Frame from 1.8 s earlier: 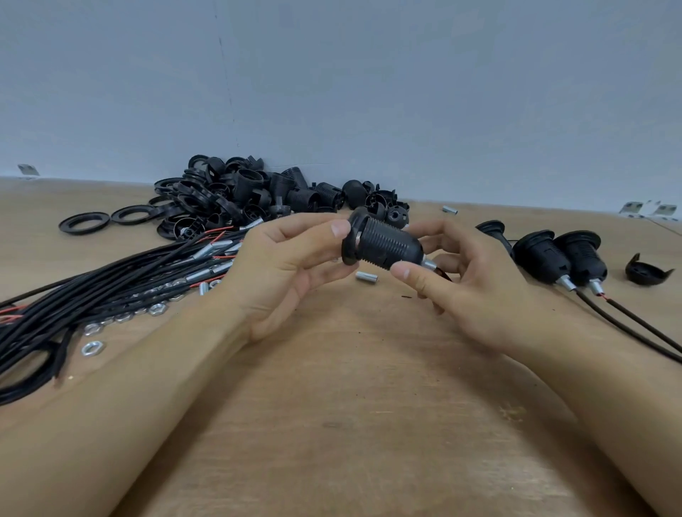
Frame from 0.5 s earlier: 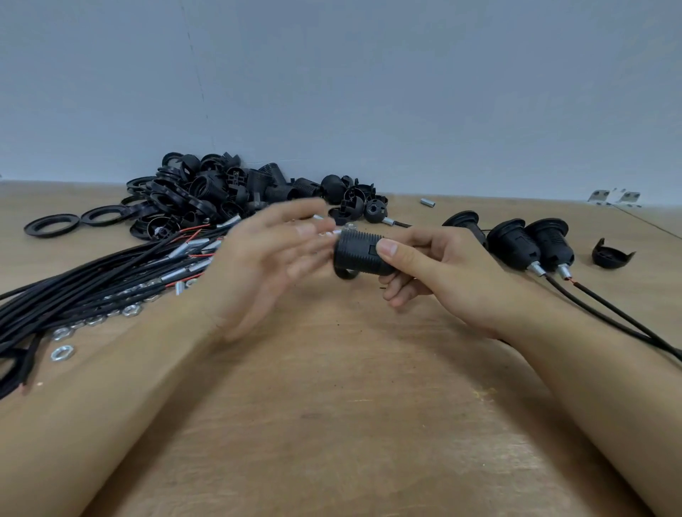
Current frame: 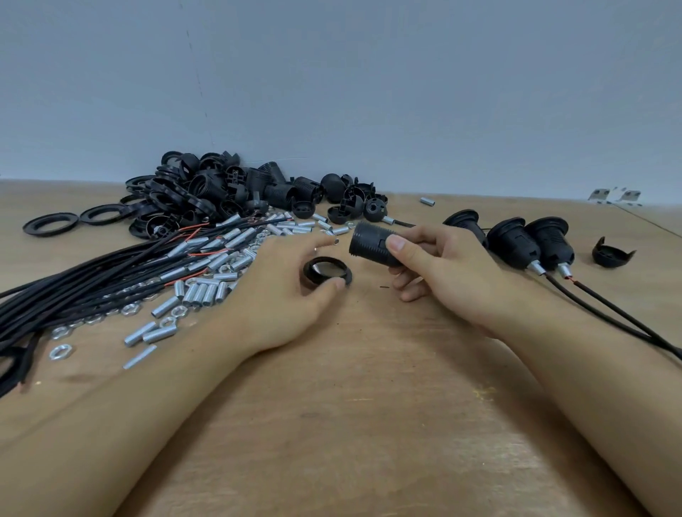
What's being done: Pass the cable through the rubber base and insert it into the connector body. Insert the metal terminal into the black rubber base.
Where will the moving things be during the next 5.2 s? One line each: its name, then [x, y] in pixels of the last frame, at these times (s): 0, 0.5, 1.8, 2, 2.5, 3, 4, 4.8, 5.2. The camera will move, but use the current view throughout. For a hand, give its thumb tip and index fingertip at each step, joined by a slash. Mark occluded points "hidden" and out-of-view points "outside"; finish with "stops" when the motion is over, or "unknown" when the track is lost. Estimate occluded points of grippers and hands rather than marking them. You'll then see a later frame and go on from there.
black threaded lamp socket with cable: [375, 244] [369, 239] [367, 243] [365, 251] [363, 246] [365, 248] [502, 206] [495, 222] [495, 222]
black plastic socket ring: [326, 273] [300, 208] [334, 243] [331, 249] [335, 238] [340, 244] [495, 194] [489, 202] [489, 202]
left hand: [338, 279]/[338, 235] [326, 213]/[314, 182] [324, 220]/[341, 214] [327, 223]/[346, 229] [278, 199]/[310, 192] [276, 180]/[322, 199] [278, 249]/[270, 233] [277, 243]/[292, 237] [280, 255]/[300, 253]
right hand: [387, 237]/[383, 241] [386, 240]/[377, 236] [369, 266]/[377, 236] [371, 275]/[376, 242] [370, 262]/[378, 243] [373, 258]/[373, 238] [489, 210]/[490, 173] [376, 266]/[366, 266] [304, 329]/[278, 292]

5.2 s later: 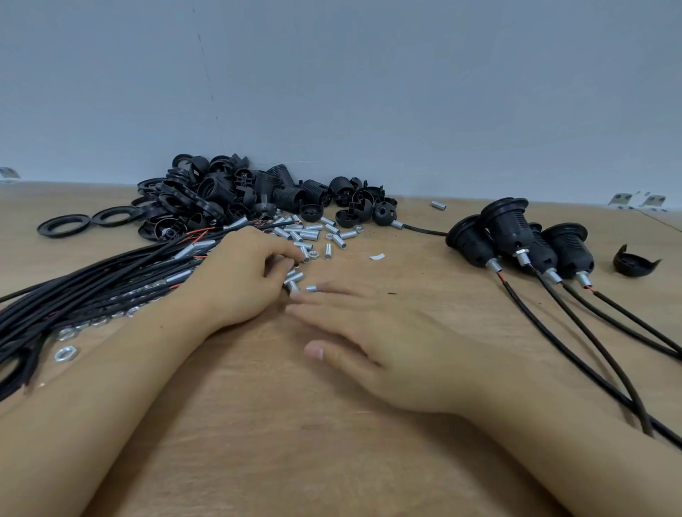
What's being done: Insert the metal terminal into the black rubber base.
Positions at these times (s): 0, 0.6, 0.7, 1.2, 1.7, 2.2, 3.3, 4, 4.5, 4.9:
silver threaded metal tube: hidden hidden hidden [383, 282] [367, 254] [358, 251] [391, 252] [393, 251] [360, 251] [356, 260]
silver hex nut: hidden hidden hidden hidden [348, 246] [355, 251] [388, 252] [396, 251] [360, 251] [358, 260]
left hand: [287, 260]/[307, 257] [279, 278]/[317, 277] [285, 285]/[311, 278] [290, 284]/[291, 277] [348, 253]/[343, 238] [354, 255]/[359, 237] [363, 273]/[366, 204] [313, 244]/[325, 225] [352, 257]/[360, 240] [361, 271]/[353, 259]
right hand: [308, 337]/[282, 298] [336, 307]/[312, 298] [353, 296]/[335, 294] [391, 279]/[371, 263] [368, 262]/[367, 247] [363, 255]/[361, 249] [399, 226]/[410, 227] [401, 234]/[400, 240] [367, 261]/[361, 250] [364, 260]/[359, 268]

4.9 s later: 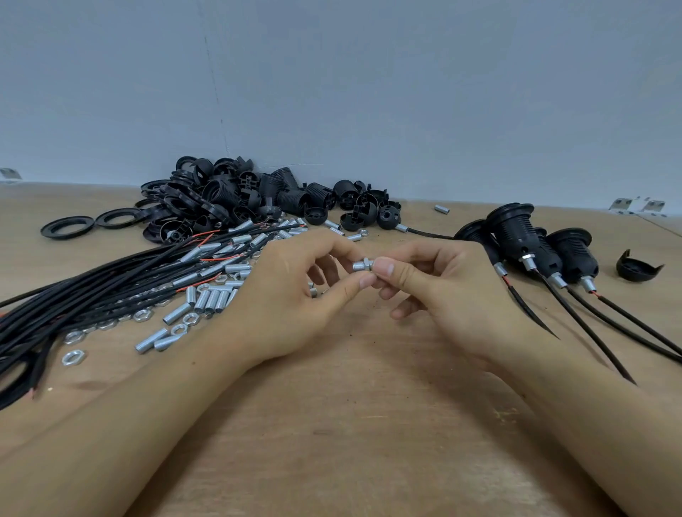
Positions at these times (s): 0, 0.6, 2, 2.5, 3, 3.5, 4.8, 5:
silver threaded metal tube: [364, 264] [367, 270] [374, 269] [367, 276] [365, 278] [378, 257] [384, 249] [385, 245]
silver hex nut: [367, 264] [362, 269] [371, 269] [367, 276] [364, 279] [377, 257] [379, 248] [380, 244]
black domed base cap: [315, 215] [315, 215] [315, 215] [315, 215] [315, 215] [315, 215] [361, 237] [362, 243]
left hand: [370, 275]/[362, 263] [358, 255]/[355, 295] [367, 266]/[356, 282] [360, 254]/[356, 295] [352, 252]/[353, 279] [342, 227]/[354, 253] [350, 236]/[355, 245] [353, 239]/[350, 221]
right hand: [373, 264]/[368, 272] [366, 273]/[371, 278] [375, 272]/[382, 281] [372, 274]/[382, 283] [372, 276]/[381, 286] [386, 256]/[391, 264] [383, 257]/[386, 252] [385, 256]/[389, 248]

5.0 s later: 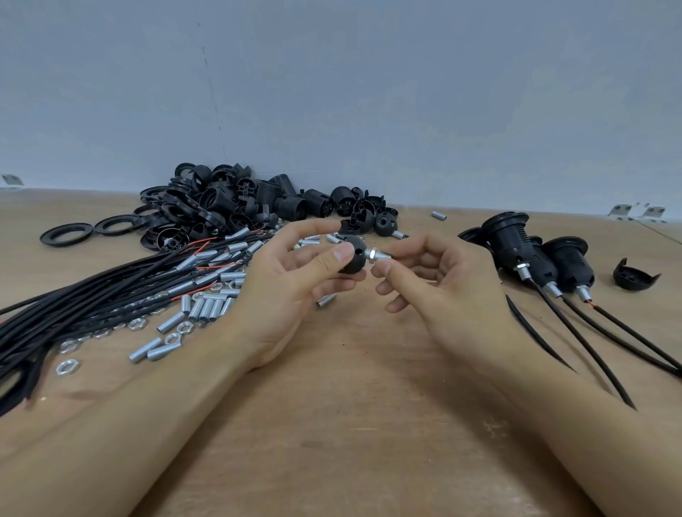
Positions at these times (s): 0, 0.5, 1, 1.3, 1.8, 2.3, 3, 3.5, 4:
silver threaded metal tube: [377, 256] [371, 272] [370, 262] [372, 264] [388, 267] [392, 270] [397, 269] [388, 269] [402, 287]
silver hex nut: [372, 255] [364, 270] [368, 262] [368, 264] [382, 267] [388, 269] [387, 268] [384, 269] [396, 286]
black domed base cap: [353, 255] [345, 269] [349, 253] [350, 260] [365, 264] [373, 267] [373, 267] [371, 267] [382, 280]
left hand: [345, 250]/[343, 231] [343, 245]/[359, 248] [340, 248]/[352, 227] [344, 246]/[356, 241] [365, 283]/[356, 241] [369, 283]/[364, 244] [367, 278]/[364, 243] [368, 281]/[363, 244] [389, 288]/[377, 258]
right hand: [378, 266]/[381, 259] [371, 281]/[373, 274] [373, 267]/[376, 266] [375, 270]/[374, 262] [392, 243]/[391, 293] [395, 235]/[395, 299] [415, 223]/[406, 299] [390, 246]/[391, 289] [392, 245]/[382, 284]

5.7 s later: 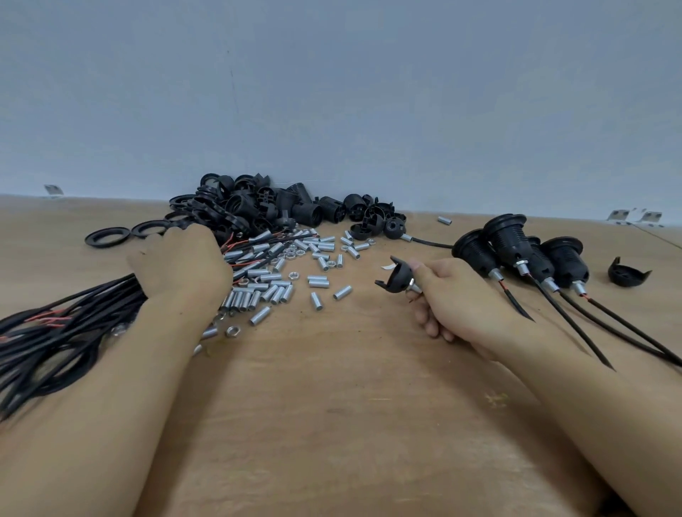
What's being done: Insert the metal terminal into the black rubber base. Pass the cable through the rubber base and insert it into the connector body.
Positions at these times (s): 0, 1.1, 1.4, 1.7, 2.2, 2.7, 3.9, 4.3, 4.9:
silver threaded metal tube: [416, 287] [377, 319] [366, 328] [356, 313] [340, 287] [325, 263] [370, 239] hidden hidden
black domed base cap: [400, 276] [375, 325] [366, 319] [345, 289] [337, 271] hidden [357, 254] [363, 249] [375, 258]
black cable with red and black wire ends: hidden [365, 246] [469, 222] [468, 239] [517, 257] [538, 251] [535, 257] [535, 227] [532, 233]
left hand: [202, 256]/[192, 262] [419, 310]/[406, 296] [407, 325]/[394, 326] [386, 279]/[375, 272] [384, 249]/[380, 263] [344, 242]/[344, 259] [357, 228]/[372, 247] [354, 226]/[376, 241] [364, 233]/[385, 251]
right hand: [409, 259]/[405, 294] [462, 202]/[448, 220] [568, 194]/[535, 211] [564, 199]/[544, 209] [408, 233]/[387, 253] [436, 228]/[424, 230] [422, 232]/[407, 235] [418, 228]/[397, 242] [404, 238]/[402, 239]

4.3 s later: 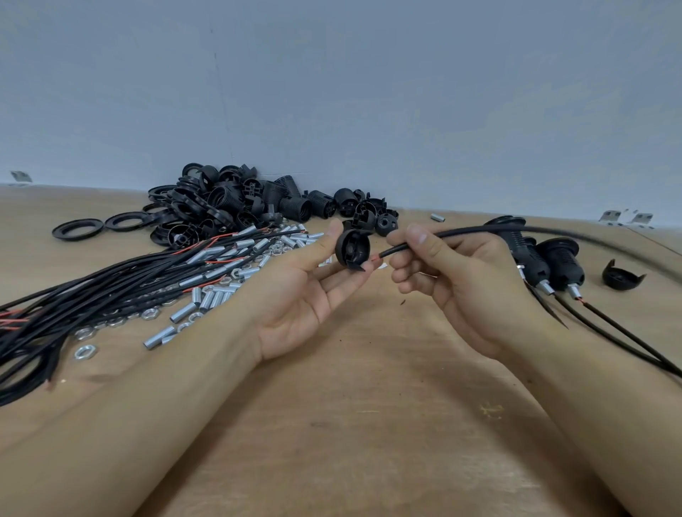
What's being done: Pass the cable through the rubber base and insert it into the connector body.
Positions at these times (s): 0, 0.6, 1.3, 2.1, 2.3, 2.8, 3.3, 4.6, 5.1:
silver threaded metal tube: hidden hidden [380, 266] [390, 254] [384, 263] [510, 226] hidden hidden hidden
silver hex nut: hidden hidden hidden [398, 252] [391, 260] [515, 225] hidden hidden hidden
black domed base cap: [353, 248] [366, 258] [390, 250] [411, 250] [405, 255] [529, 219] hidden hidden hidden
black cable with red and black wire ends: [538, 229] [535, 235] [558, 184] [472, 225] [472, 224] [452, 250] [531, 357] [389, 263] [433, 294]
black cylindrical connector body: [296, 209] [296, 209] [296, 209] [296, 209] [296, 209] [296, 209] [296, 209] [304, 204] [331, 169]
left hand: [344, 224]/[367, 240] [354, 231]/[377, 250] [376, 258]/[370, 241] [382, 270]/[379, 259] [375, 268]/[375, 268] [348, 274]/[355, 279] [363, 286]/[354, 293] [295, 210]/[308, 190] [340, 167]/[319, 166]
right hand: [413, 227]/[390, 242] [397, 238]/[395, 239] [403, 234]/[395, 246] [411, 235]/[401, 226] [402, 244]/[398, 229] [553, 187]/[518, 200] [450, 232]/[437, 239] [391, 259]/[392, 271] [407, 237]/[407, 248]

